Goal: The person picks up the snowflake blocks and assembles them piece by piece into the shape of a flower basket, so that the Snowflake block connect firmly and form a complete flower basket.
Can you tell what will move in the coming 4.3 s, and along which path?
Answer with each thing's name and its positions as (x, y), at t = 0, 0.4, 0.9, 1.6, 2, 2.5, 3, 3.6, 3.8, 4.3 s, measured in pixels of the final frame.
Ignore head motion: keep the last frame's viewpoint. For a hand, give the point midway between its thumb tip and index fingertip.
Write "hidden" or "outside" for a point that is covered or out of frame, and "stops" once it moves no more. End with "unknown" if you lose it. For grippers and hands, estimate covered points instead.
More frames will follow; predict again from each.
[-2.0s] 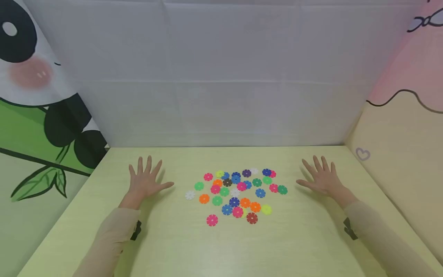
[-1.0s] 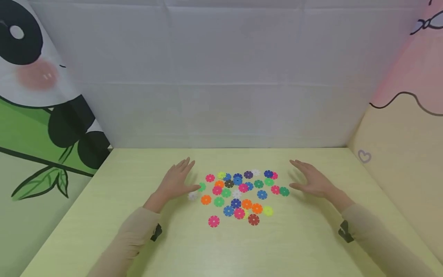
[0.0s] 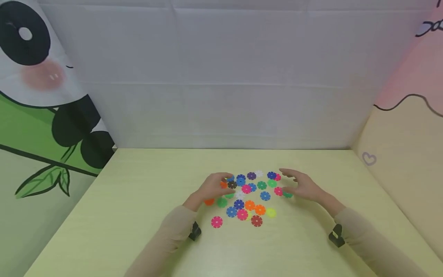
pink snowflake block: (246, 189) (246, 189) (246, 189) (246, 196) (242, 192) (232, 193) (230, 193) (242, 187) stops
dark green snowflake block: (262, 185) (262, 185) (262, 185) (262, 185) (262, 185) (260, 192) (262, 191) (251, 186) stops
left hand: (228, 184) (237, 186) (243, 189) (242, 195) (239, 194) (227, 190) (225, 191) (236, 184) stops
right hand: (274, 179) (272, 181) (273, 182) (266, 190) (257, 190) (252, 191) (254, 190) (245, 185) stops

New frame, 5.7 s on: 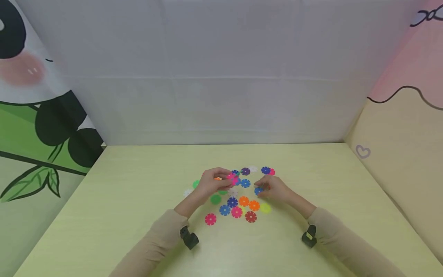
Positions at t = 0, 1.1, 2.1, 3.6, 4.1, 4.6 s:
dark green snowflake block: (237, 174) (241, 169) (241, 174) (225, 172) (231, 175) (241, 175)
blue snowflake block: (259, 191) (249, 175) (244, 178) (231, 175) (236, 179) (245, 177)
yellow snowflake block: (265, 208) (265, 208) (265, 208) (265, 207) (263, 204) (250, 182)
right hand: (250, 190) (244, 176) (239, 180) (257, 205) (256, 201) (246, 183)

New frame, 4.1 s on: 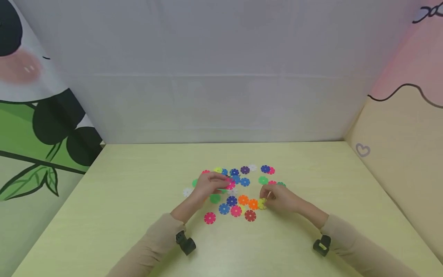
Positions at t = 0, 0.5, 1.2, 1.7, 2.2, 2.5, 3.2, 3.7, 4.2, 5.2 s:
pink snowflake block: (230, 184) (239, 182) (241, 183) (242, 182) (233, 180) (229, 180) (234, 179) (241, 175) (243, 177) (224, 174)
dark green snowflake block: (230, 174) (240, 174) (240, 173) (240, 172) (229, 170) (224, 171) (228, 170) (234, 167) (237, 168) (218, 167)
blue snowflake block: (235, 178) (244, 176) (246, 175) (246, 173) (237, 171) (233, 171) (235, 169) (242, 165) (244, 167) (225, 164)
yellow snowflake block: (262, 203) (249, 181) (248, 180) (249, 177) (241, 174) (237, 175) (242, 172) (247, 169) (250, 171) (229, 170)
dark green snowflake block: (281, 185) (281, 185) (281, 185) (281, 185) (281, 185) (281, 185) (269, 182) (252, 174) (252, 177) (232, 174)
left hand: (222, 180) (231, 178) (233, 178) (233, 178) (224, 178) (220, 179) (224, 176) (231, 173) (234, 174) (217, 174)
right hand: (255, 200) (246, 182) (245, 181) (245, 180) (260, 175) (273, 183) (263, 181) (249, 177) (248, 178) (255, 173)

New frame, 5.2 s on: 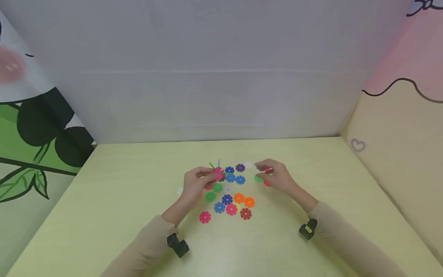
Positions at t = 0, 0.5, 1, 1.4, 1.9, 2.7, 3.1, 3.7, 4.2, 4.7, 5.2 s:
pink snowflake block: (218, 173) (215, 178) (227, 168) (237, 167) (238, 167) (243, 170) (239, 181) (234, 180) (234, 180) (235, 172) (237, 173)
dark green snowflake block: (212, 166) (209, 170) (218, 162) (227, 161) (228, 162) (233, 168) (229, 180) (225, 179) (225, 180) (226, 174) (228, 176)
blue snowflake block: (219, 163) (216, 167) (224, 159) (233, 157) (233, 157) (237, 162) (229, 175) (221, 175) (220, 175) (223, 170) (225, 172)
yellow snowflake block: (222, 169) (220, 172) (231, 163) (238, 162) (240, 160) (237, 168) (236, 172) (228, 172) (227, 173) (228, 166) (230, 166)
dark green snowflake block: (226, 173) (223, 177) (235, 166) (245, 163) (245, 164) (250, 164) (243, 172) (235, 172) (235, 172) (234, 163) (237, 164)
pink snowflake block: (268, 183) (268, 183) (252, 175) (245, 170) (245, 171) (251, 171) (245, 178) (240, 175) (240, 176) (241, 166) (243, 167)
light green snowflake block: (258, 178) (258, 178) (258, 178) (258, 178) (258, 178) (258, 178) (258, 178) (258, 178) (259, 179) (247, 172) (244, 173)
left hand: (211, 173) (206, 176) (217, 168) (227, 166) (228, 166) (225, 164) (230, 176) (225, 176) (224, 176) (225, 169) (227, 170)
right hand: (250, 171) (261, 183) (247, 175) (241, 171) (240, 172) (246, 172) (242, 178) (252, 175) (253, 178) (244, 172) (242, 173)

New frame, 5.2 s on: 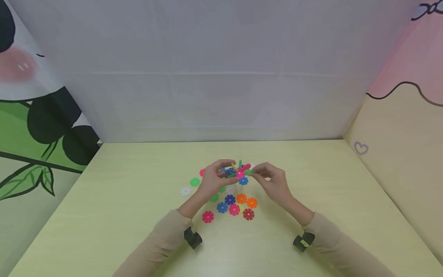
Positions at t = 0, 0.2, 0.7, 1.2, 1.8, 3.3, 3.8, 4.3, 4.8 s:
pink snowflake block: (240, 173) (240, 173) (239, 175) (224, 174) (224, 177) (236, 164) (238, 165) (241, 168) (243, 168)
dark green snowflake block: (231, 175) (231, 176) (231, 176) (215, 176) (216, 179) hidden hidden hidden hidden
blue snowflake block: (228, 172) (229, 171) (228, 171) (214, 173) (214, 175) (227, 166) (229, 168) (232, 170) (234, 171)
yellow snowflake block: (234, 166) (234, 166) (233, 166) (217, 167) (218, 170) (229, 160) (230, 161) (230, 165) (233, 166)
dark green snowflake block: (240, 164) (240, 163) (239, 164) (224, 164) (225, 166) (234, 156) (235, 156) (234, 160) (236, 162)
pink snowflake block: (246, 167) (247, 166) (245, 168) (231, 167) (231, 170) (241, 157) stops
light green snowflake block: (248, 172) (249, 172) (247, 173) (232, 173) (232, 177) (245, 162) (246, 163) (246, 162) (251, 163)
dark blue snowflake block: (263, 167) (263, 167) (263, 167) (263, 167) (263, 167) (244, 168) (245, 168) (248, 168) (251, 169)
left hand: (231, 170) (231, 170) (230, 169) (216, 170) (216, 172) (227, 163) (228, 163) (228, 166) (232, 164)
right hand: (245, 173) (244, 174) (243, 175) (266, 163) (257, 168) (242, 169) (242, 168) (244, 169) (246, 169)

